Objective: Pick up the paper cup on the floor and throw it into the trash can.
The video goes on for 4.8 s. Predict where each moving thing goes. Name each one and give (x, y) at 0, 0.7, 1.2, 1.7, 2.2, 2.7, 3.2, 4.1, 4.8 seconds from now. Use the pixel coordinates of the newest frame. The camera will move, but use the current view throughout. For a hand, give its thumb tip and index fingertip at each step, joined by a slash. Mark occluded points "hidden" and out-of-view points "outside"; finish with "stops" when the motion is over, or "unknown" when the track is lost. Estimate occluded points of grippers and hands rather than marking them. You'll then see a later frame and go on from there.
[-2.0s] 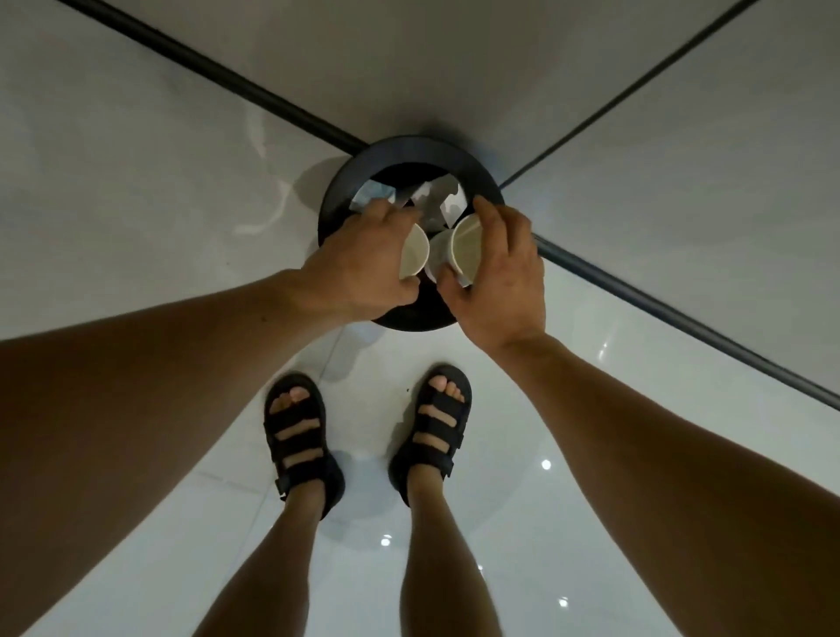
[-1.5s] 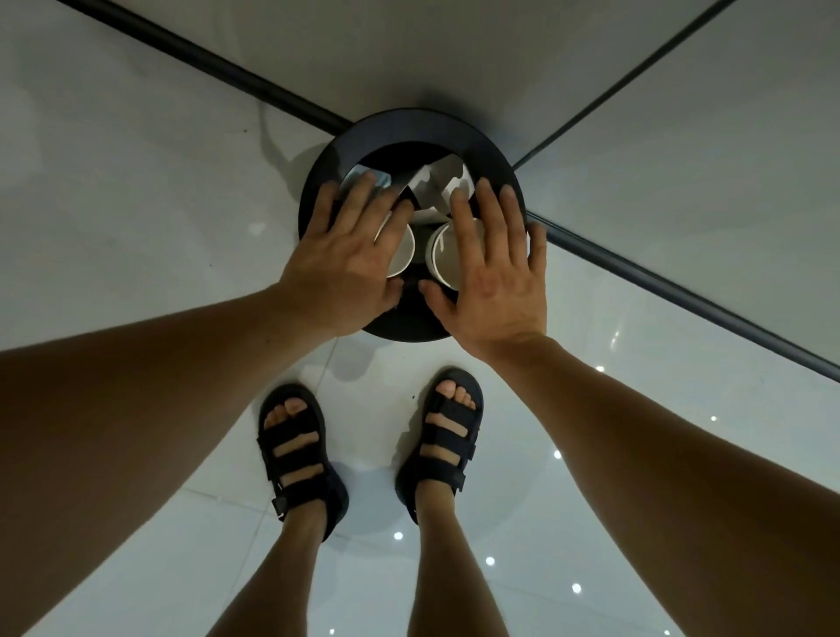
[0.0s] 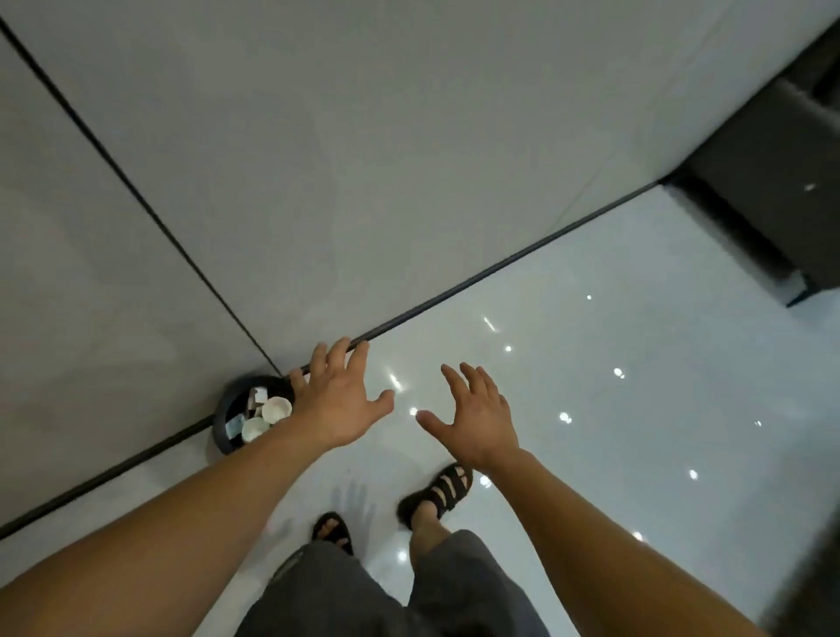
left hand: (392, 388)/(361, 337) outside outside outside outside outside outside outside outside
right hand: (419, 407)/(447, 360) outside outside outside outside outside outside outside outside

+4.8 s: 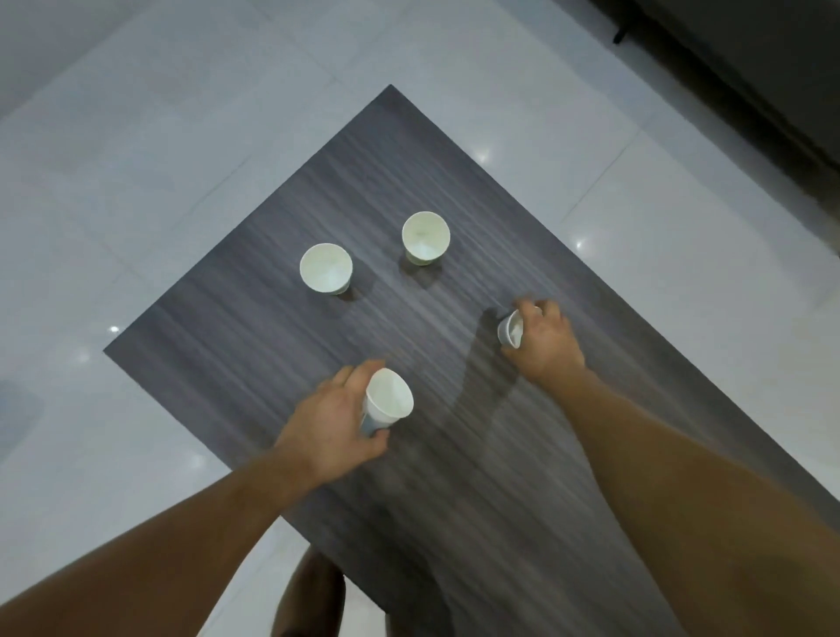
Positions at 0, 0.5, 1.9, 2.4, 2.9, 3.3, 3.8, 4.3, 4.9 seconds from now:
white and blue paper cup: (386, 399) (268, 404) hidden hidden hidden hidden outside outside outside
white and blue paper cup: (512, 330) (392, 393) hidden hidden hidden hidden outside outside outside
left hand: (388, 428)/(383, 358) (267, 459)/(231, 344) unknown
right hand: (503, 349)/(516, 303) (380, 423)/(388, 354) unknown

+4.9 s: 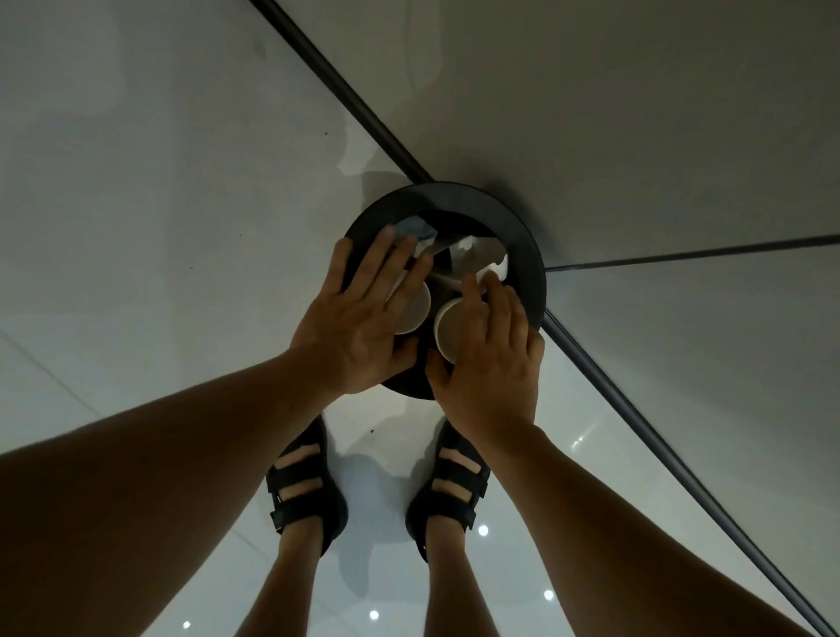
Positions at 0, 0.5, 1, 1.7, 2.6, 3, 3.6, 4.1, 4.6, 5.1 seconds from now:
left hand: (425, 337)/(420, 258) (432, 346)/(429, 237) unknown
right hand: (427, 342)/(474, 279) (440, 371)/(510, 283) unknown

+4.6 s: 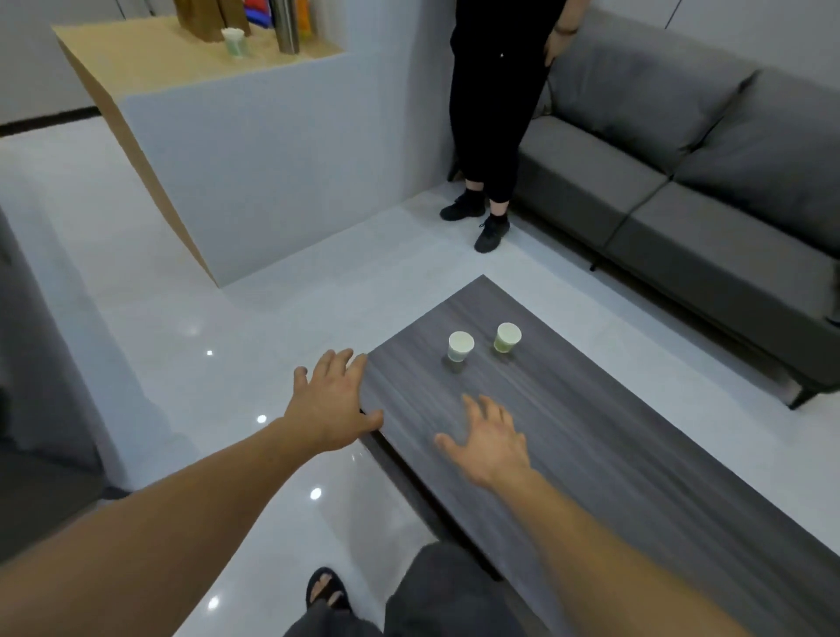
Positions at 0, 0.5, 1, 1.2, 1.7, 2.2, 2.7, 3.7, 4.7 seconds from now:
white paper cup: (459, 345) (459, 345) (454, 344) (455, 329) (426, 332) (337, 328) outside hidden hidden
white and green paper cup: (507, 338) (507, 338) (507, 338) (507, 338) (492, 343) (375, 329) (106, 581) hidden hidden
left hand: (383, 404)/(362, 349) (410, 335)/(396, 305) (442, 345)/(433, 320) (453, 340)/(450, 317) (429, 341)/(423, 318) (348, 341)/(322, 305) outside unknown
right hand: (438, 431)/(468, 391) (455, 343)/(471, 319) (449, 345)/(459, 329) (448, 321)/(455, 317) (487, 346)/(493, 330) (374, 334)/(367, 308) (114, 592)/(55, 555) unknown

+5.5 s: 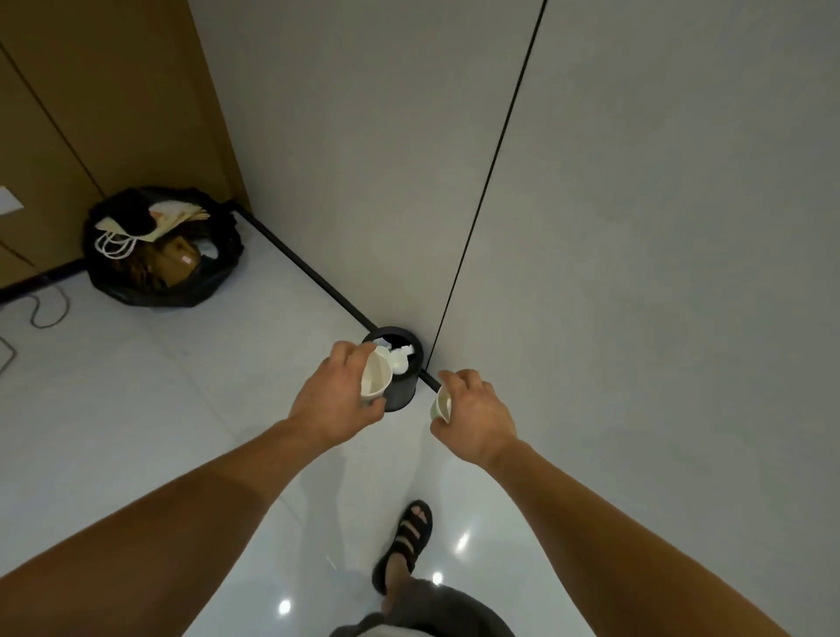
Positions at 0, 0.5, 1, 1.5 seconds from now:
white paper cup: (375, 374) (364, 285) (380, 312) (385, 353)
white and green paper cup: (442, 405) (409, 313) (394, 333) (397, 359)
left hand: (384, 400)/(372, 343) (371, 301)/(360, 263) (384, 322)/(379, 299) (385, 364)/(387, 342)
right hand: (434, 418)/(441, 370) (400, 319)/(409, 291) (387, 335)/(399, 319) (390, 362)/(402, 346)

